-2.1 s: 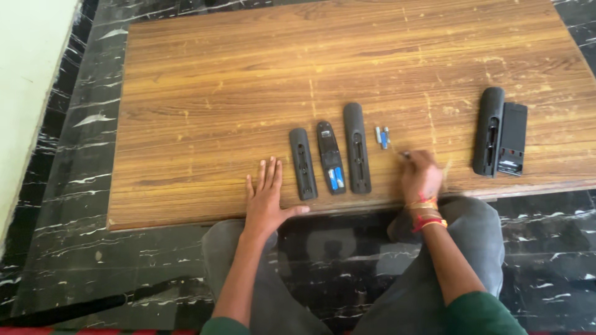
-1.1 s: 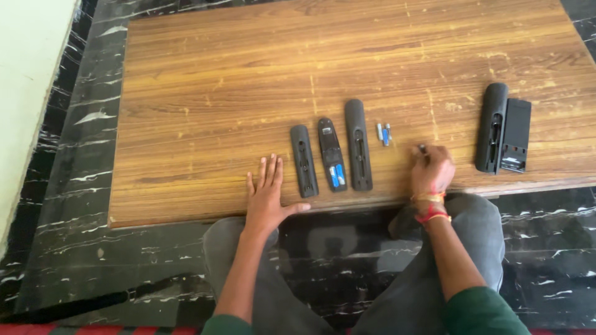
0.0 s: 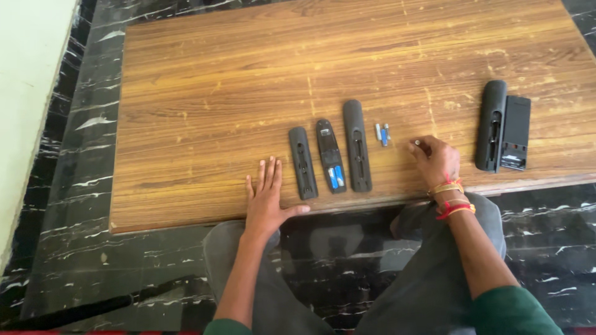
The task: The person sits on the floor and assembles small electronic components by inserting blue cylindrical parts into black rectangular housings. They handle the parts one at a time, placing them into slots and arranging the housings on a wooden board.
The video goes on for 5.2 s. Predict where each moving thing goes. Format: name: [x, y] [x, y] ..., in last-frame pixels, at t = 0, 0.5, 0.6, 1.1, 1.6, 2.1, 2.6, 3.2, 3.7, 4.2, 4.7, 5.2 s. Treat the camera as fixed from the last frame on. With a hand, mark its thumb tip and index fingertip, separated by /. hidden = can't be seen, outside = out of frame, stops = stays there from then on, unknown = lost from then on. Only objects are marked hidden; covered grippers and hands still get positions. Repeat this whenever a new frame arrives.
blue battery: [418, 143] [411, 150] [412, 151] [417, 149] [424, 144] [411, 152] [411, 151] [389, 161] [386, 161] [369, 160] [359, 168] [360, 169]
right hand: [412, 147]/[416, 142] [408, 153]/[410, 146] [408, 152]/[411, 145] [413, 151]/[417, 146] [411, 150]/[416, 145] [405, 153]/[408, 147] [408, 154]/[412, 149] [396, 160]/[399, 157] [393, 160]/[384, 151] [374, 159]/[376, 149] [365, 163]/[361, 154] [356, 197]/[360, 156]

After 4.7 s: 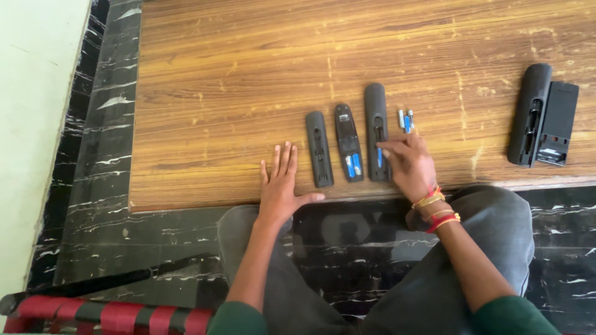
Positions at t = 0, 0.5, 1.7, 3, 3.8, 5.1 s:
blue battery: [407, 124] [407, 124] [410, 121] [411, 156] [421, 152] [418, 160]
right hand: [386, 153]/[382, 143] [375, 188]/[381, 145] [414, 131]/[410, 109] [407, 158]/[414, 152] [420, 152]/[423, 144] [403, 161]/[408, 160]

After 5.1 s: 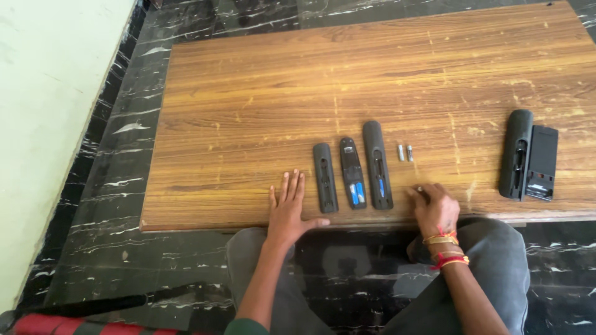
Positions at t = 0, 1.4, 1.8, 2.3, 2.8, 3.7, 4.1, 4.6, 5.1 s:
blue battery: [420, 190] [414, 194] [415, 195] [438, 187] [383, 156] [379, 163] stops
right hand: [405, 190]/[410, 190] [406, 193]/[413, 190] [409, 192]/[419, 190] [423, 183]/[429, 181] [380, 156]/[379, 148] [370, 175]/[377, 153] [368, 178]/[376, 159] [369, 184]/[376, 160] [431, 177]/[432, 166]

